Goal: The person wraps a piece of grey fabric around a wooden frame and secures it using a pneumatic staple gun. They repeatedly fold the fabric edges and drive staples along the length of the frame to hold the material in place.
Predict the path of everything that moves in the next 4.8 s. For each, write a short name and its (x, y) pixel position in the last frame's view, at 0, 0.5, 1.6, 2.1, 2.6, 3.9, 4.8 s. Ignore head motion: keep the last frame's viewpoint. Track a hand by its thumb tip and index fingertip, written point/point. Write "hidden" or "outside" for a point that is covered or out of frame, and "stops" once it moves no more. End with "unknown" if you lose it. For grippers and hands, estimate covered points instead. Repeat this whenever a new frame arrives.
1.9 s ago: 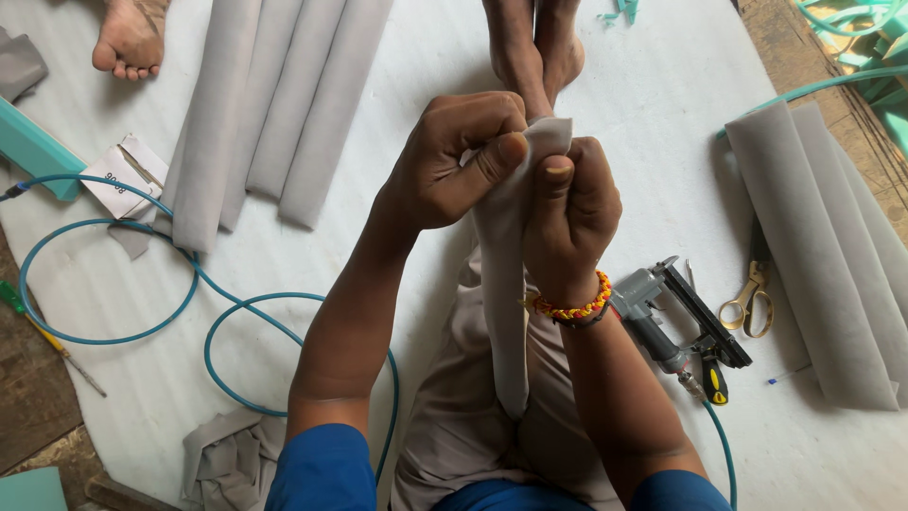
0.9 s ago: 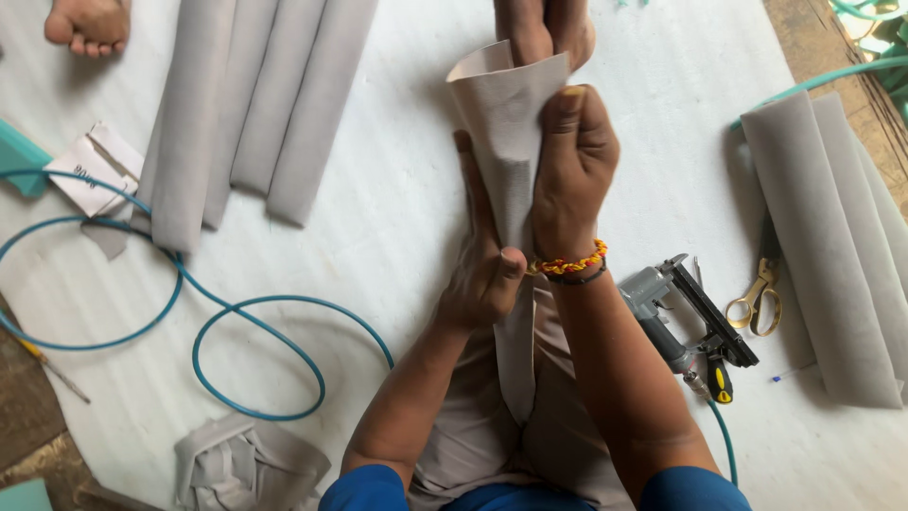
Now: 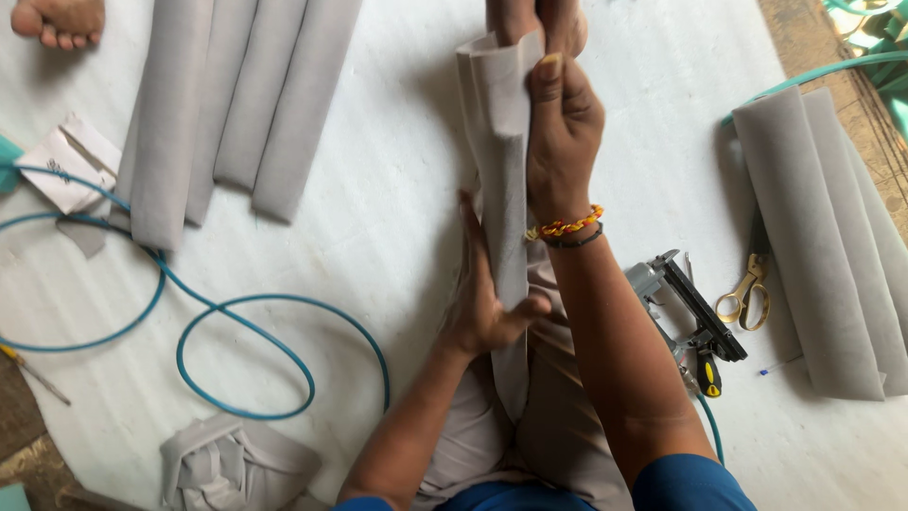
wooden frame wrapped in grey fabric: (506, 227) (508, 216) (493, 224) (505, 236) (511, 240) (526, 230) (501, 264)
pneumatic staple gun: (681, 309) (681, 309) (707, 283) (758, 261) (714, 136) (629, 360) (673, 482)
left hand: (531, 291)/(458, 188) (575, 222)/(507, 137) (474, 180)/(451, 118) (483, 181)/(460, 117) (495, 183)/(474, 124) (533, 345)/(478, 270) (477, 330)/(518, 219)
right hand: (555, 69)/(521, 98) (546, 63)/(514, 91) (674, 266)/(701, 263) (728, 291)/(742, 274) (631, 163)/(616, 119) (607, 349)/(622, 335) (621, 81)/(552, 63)

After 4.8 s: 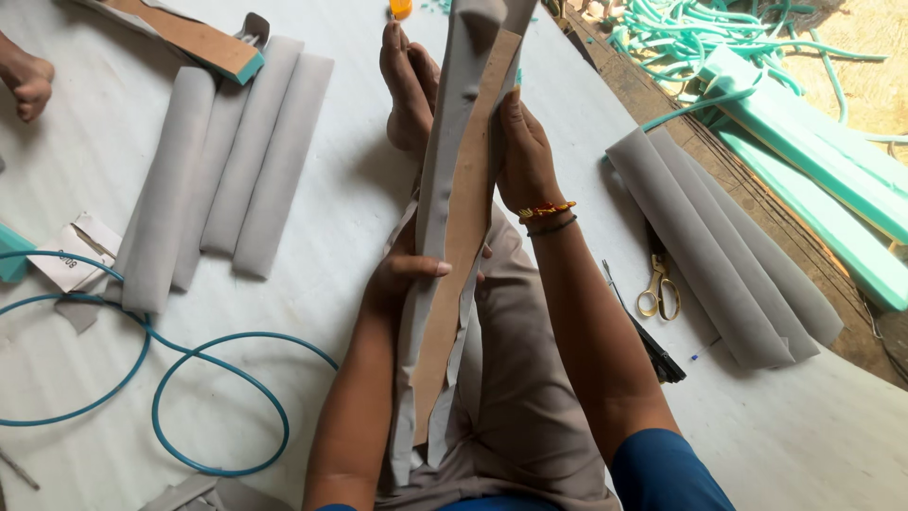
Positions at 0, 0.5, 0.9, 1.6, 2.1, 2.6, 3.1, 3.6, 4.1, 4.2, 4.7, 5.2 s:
wooden frame wrapped in grey fabric: (457, 234) (115, 145) (417, 202) (416, 228) (418, 256) (422, 254) (430, 260) (441, 230) (452, 225) (456, 225) (453, 233) (439, 245)
left hand: (441, 274)/(465, 201) (274, 271)/(248, 115) (401, 213)/(402, 170) (343, 170)/(385, 117) (381, 148)/(416, 129) (428, 148)/(426, 149) (494, 127)/(473, 144) (419, 222)/(400, 160) (474, 225)/(416, 162) (487, 226)/(422, 164) (483, 209)/(433, 149) (430, 157)/(396, 150)
right hand: (514, 104)/(475, 103) (477, 176)/(464, 152) (431, 181)/(422, 165) (455, 256)/(453, 236) (412, 148)/(409, 141) (446, 159)/(447, 169) (494, 153)/(471, 168) (486, 117)/(465, 145) (480, 105)/(457, 131) (482, 106)/(458, 134) (469, 106)/(445, 135) (428, 112)/(422, 147)

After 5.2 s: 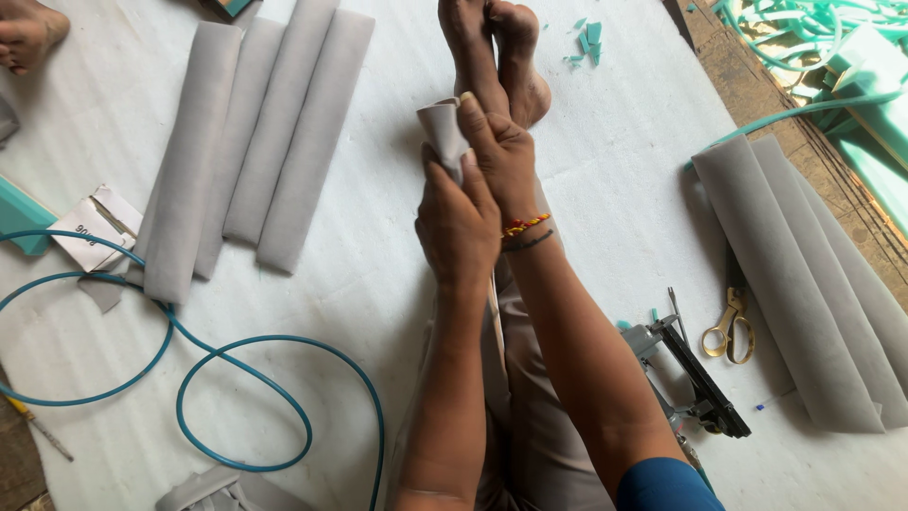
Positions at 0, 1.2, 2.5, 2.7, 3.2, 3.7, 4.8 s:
wooden frame wrapped in grey fabric: (474, 255) (477, 253) (477, 259) (481, 265) (472, 268) (480, 264) (475, 281)
pneumatic staple gun: (681, 378) (629, 205) (657, 369) (649, 382) (660, 371) stops
left hand: (468, 159)/(431, 146) (463, 158)/(440, 138) (501, 305)/(447, 227) (501, 309)/(452, 235) (453, 324)/(472, 255) (415, 215)/(423, 185) (422, 170)/(451, 183)
right hand: (469, 103)/(460, 142) (635, 266)/(634, 206) (616, 375)/(636, 364) (606, 360)/(621, 349) (469, 267)/(471, 197) (463, 260)/(482, 211) (457, 293)/(495, 197)

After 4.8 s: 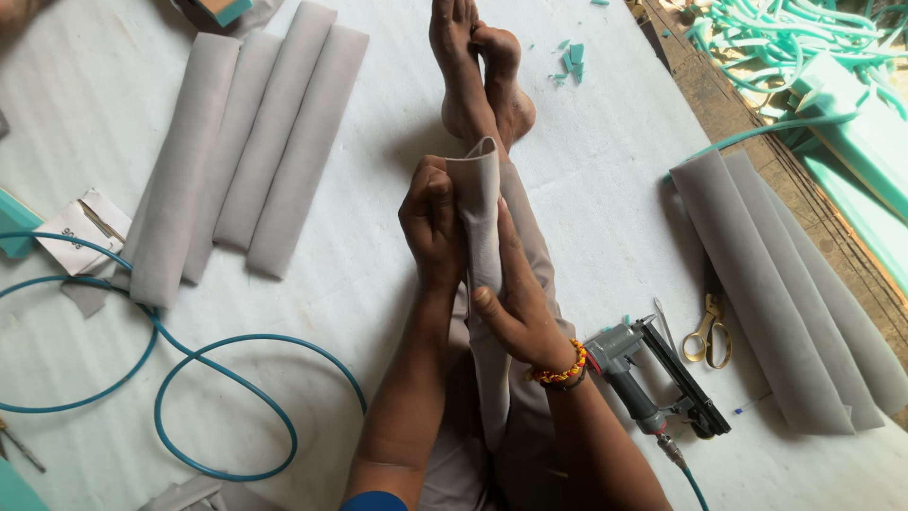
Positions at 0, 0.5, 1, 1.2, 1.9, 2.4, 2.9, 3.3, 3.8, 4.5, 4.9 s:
wooden frame wrapped in grey fabric: (485, 284) (484, 284) (464, 289) (477, 280) (498, 274) (497, 294) (494, 310) (490, 312) (544, 280) (551, 271) (529, 307)
pneumatic staple gun: (655, 376) (655, 376) (655, 376) (655, 376) (655, 376) (655, 376) (617, 391) (603, 368) (627, 401) (573, 393) (639, 450)
left hand: (436, 179)/(461, 193) (447, 197)/(468, 200) (442, 190)/(464, 199) (448, 187)/(466, 197) (466, 198)/(480, 203) (482, 203)/(490, 211) (503, 210)/(496, 215) (511, 208)/(498, 212) (576, 222)/(559, 228) (571, 232)/(552, 235) (516, 232)/(515, 209)
right hand: (470, 295)/(503, 206) (479, 296)/(504, 218) (423, 292)/(487, 173) (516, 284)/(537, 188) (522, 181)/(500, 142) (615, 302)/(625, 286) (575, 401)/(605, 389) (604, 392)/(622, 391) (652, 468)/(697, 384) (655, 487)/(684, 400) (641, 474)/(674, 457)

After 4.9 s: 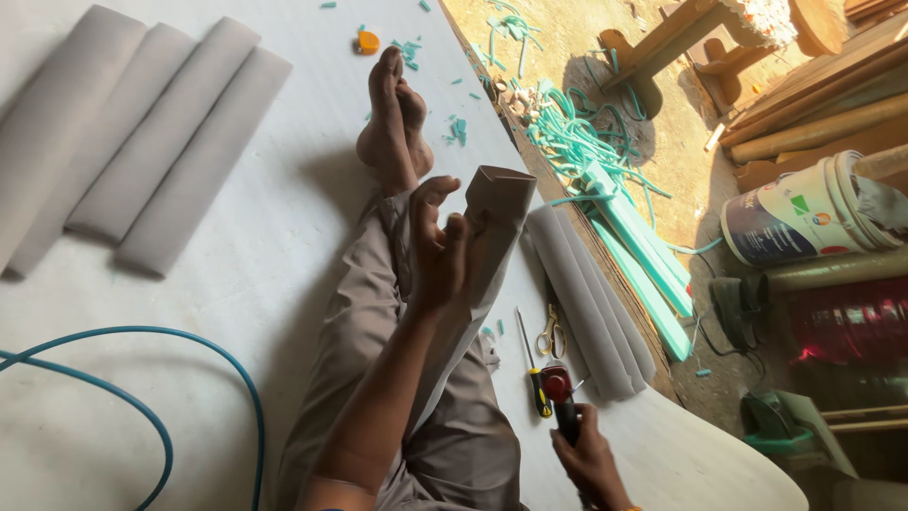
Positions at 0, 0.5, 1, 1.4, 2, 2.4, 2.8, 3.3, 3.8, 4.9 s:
wooden frame wrapped in grey fabric: (471, 291) (435, 288) (377, 187) (396, 217) (437, 244) (455, 290) (463, 324) (449, 326) (438, 324) (423, 345)
pneumatic staple gun: (562, 400) (529, 400) (576, 379) stops
left hand: (460, 225)/(453, 207) (409, 305)/(432, 306) (347, 178)/(366, 161) (376, 140)/(378, 140) (391, 278)/(425, 258) (437, 398)/(415, 311) (451, 414)/(425, 340) (445, 242)/(450, 218) (450, 296)/(426, 228) (438, 296)/(426, 216)
right hand: (552, 434)/(573, 414) (506, 419)/(515, 401) (546, 369)/(550, 358) (463, 327)/(449, 286) (446, 341)/(431, 312) (508, 289)/(500, 276) (518, 168)/(487, 182) (484, 182)/(461, 206) (466, 228)/(460, 252) (448, 243)/(441, 265)

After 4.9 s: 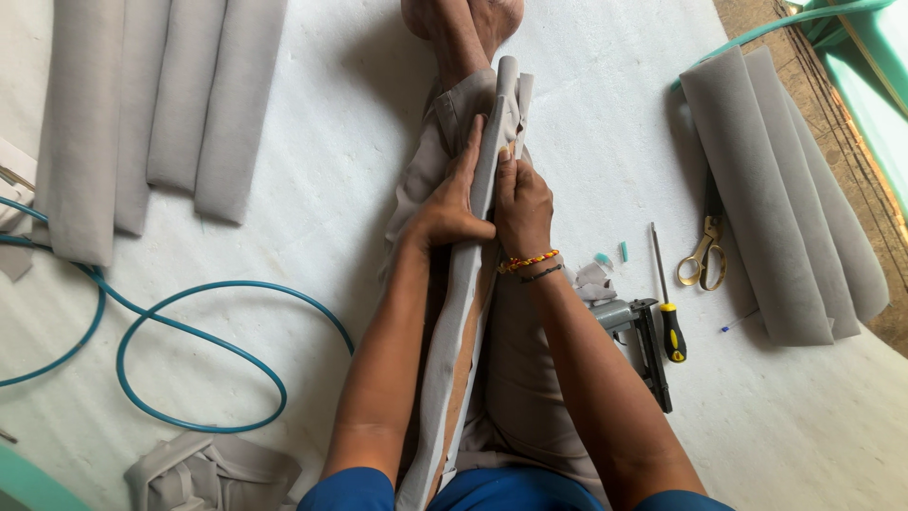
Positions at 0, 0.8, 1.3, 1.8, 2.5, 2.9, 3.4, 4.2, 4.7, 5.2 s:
wooden frame wrapped in grey fabric: (467, 284) (471, 271) (473, 269) (474, 268) (451, 280) (447, 284) (453, 276) (454, 286) (453, 289) (465, 267)
pneumatic staple gun: (634, 345) (634, 345) (634, 345) (634, 345) (609, 326) (639, 314) (560, 121) (551, 147) (620, 148) (598, 219)
left hand: (488, 228)/(477, 117) (472, 189)/(459, 119) (489, 152)/(483, 102) (492, 153)/(489, 105) (480, 174)/(483, 115) (478, 176)/(481, 118) (479, 177)/(487, 128) (478, 180)/(477, 161) (475, 186)/(484, 132) (498, 220)/(461, 133)
right hand: (506, 156)/(499, 178) (505, 154)/(504, 182) (501, 146)/(504, 175) (493, 143)/(492, 166) (583, 340)/(607, 333) (623, 342)/(635, 317) (588, 170)/(593, 151) (580, 186)/(580, 169) (614, 193)/(629, 154) (577, 234)/(584, 215)

